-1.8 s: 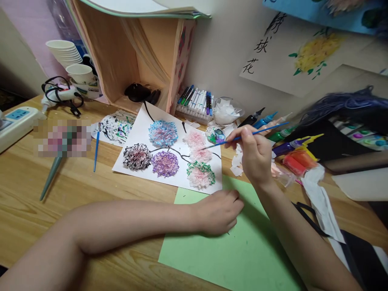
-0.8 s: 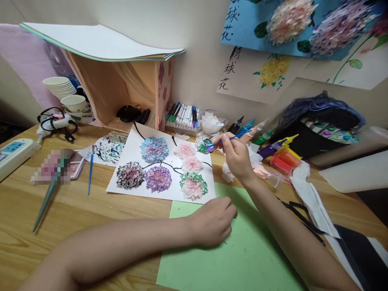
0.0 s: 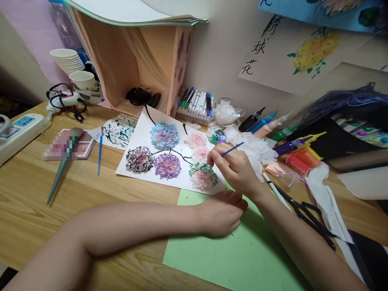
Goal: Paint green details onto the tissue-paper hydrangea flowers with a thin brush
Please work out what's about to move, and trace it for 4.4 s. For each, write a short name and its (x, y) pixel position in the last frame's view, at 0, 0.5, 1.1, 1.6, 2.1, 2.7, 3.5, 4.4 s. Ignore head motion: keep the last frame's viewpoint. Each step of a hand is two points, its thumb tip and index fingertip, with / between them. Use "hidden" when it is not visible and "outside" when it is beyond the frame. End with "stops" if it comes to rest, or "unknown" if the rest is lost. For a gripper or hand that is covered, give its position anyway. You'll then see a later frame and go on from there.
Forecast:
thin blue paintbrush: (222, 155) (223, 156) (224, 150) (228, 144) (226, 143) (242, 129) stops
right hand: (212, 152)/(211, 166) (213, 154)/(212, 168) (219, 144)/(215, 161) (224, 132)/(219, 149) (223, 133)/(219, 150) (243, 123)/(232, 134) stops

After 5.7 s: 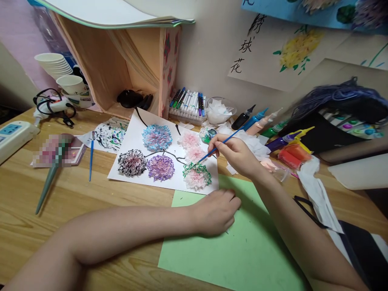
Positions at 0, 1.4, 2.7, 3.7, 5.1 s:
thin blue paintbrush: (219, 145) (222, 146) (238, 129) (237, 139) (223, 148)
right hand: (215, 143)/(211, 152) (218, 144)/(213, 154) (236, 123)/(229, 131) (235, 133)/(230, 142) (218, 149)/(214, 156)

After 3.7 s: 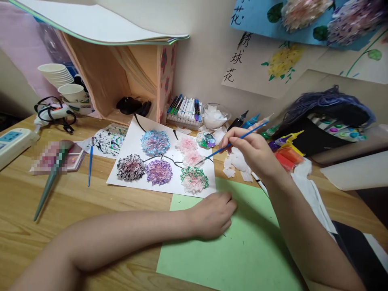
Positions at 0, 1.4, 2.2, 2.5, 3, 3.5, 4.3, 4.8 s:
thin blue paintbrush: (230, 144) (218, 152) (219, 151) (217, 152) (216, 152) (215, 150) (249, 167) (236, 154)
right hand: (229, 138)/(224, 147) (213, 153)/(210, 160) (213, 151)/(210, 158) (213, 150)/(210, 157) (212, 149)/(210, 155) (214, 145)/(213, 153) (250, 166)/(235, 162) (236, 149)/(222, 149)

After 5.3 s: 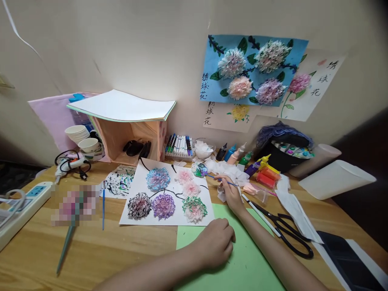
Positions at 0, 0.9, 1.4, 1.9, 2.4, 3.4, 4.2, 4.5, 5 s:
thin blue paintbrush: (223, 181) (224, 179) (238, 178) (277, 164) (285, 165) (227, 178) (225, 177) (233, 180) (225, 194)
left hand: (230, 242)/(234, 242) (229, 243)/(235, 243) (233, 228)/(237, 226) (221, 184)/(221, 186) (233, 189)/(228, 175) (222, 262)/(237, 242) (222, 255)/(233, 238) (222, 257)/(235, 243) (227, 255)/(229, 234)
right hand: (223, 179)/(214, 178) (226, 177)/(216, 177) (243, 175)/(234, 175) (288, 166)/(277, 164) (295, 165)/(283, 163) (229, 174)/(221, 178) (228, 173)/(221, 176) (234, 176)/(227, 178) (229, 187)/(227, 194)

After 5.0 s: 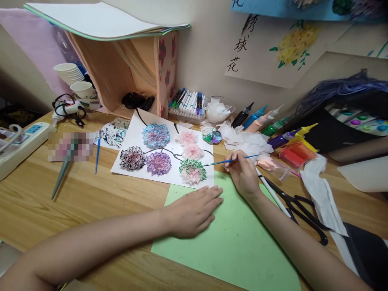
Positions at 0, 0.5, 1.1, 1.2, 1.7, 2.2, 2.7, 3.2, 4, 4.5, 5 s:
thin blue paintbrush: (230, 161) (232, 166) (234, 166) (234, 166) (234, 167) (241, 172) (240, 176) (251, 158) (238, 144) (241, 142) (235, 167)
right hand: (239, 153)/(234, 161) (239, 159)/(230, 168) (245, 158)/(233, 166) (241, 158)/(230, 167) (241, 158)/(230, 167) (249, 167)/(235, 174) (245, 172)/(231, 178) (254, 153)/(241, 155) (236, 139)/(227, 144) (241, 137)/(231, 141) (248, 160)/(239, 165)

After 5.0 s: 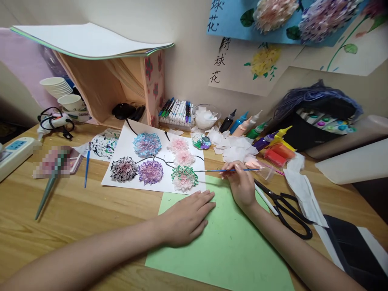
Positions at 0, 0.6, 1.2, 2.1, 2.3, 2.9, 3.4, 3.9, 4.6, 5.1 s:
thin blue paintbrush: (224, 171) (226, 175) (227, 175) (230, 180) (235, 183) (228, 157) (223, 152) (223, 173) (208, 190) (205, 195)
right hand: (234, 163)/(228, 169) (231, 169)/(223, 175) (230, 169)/(223, 176) (234, 175)/(225, 181) (233, 179)/(223, 183) (228, 155)/(219, 154) (223, 148)/(216, 151) (224, 167)/(217, 175) (209, 187)/(201, 193) (201, 192)/(193, 197)

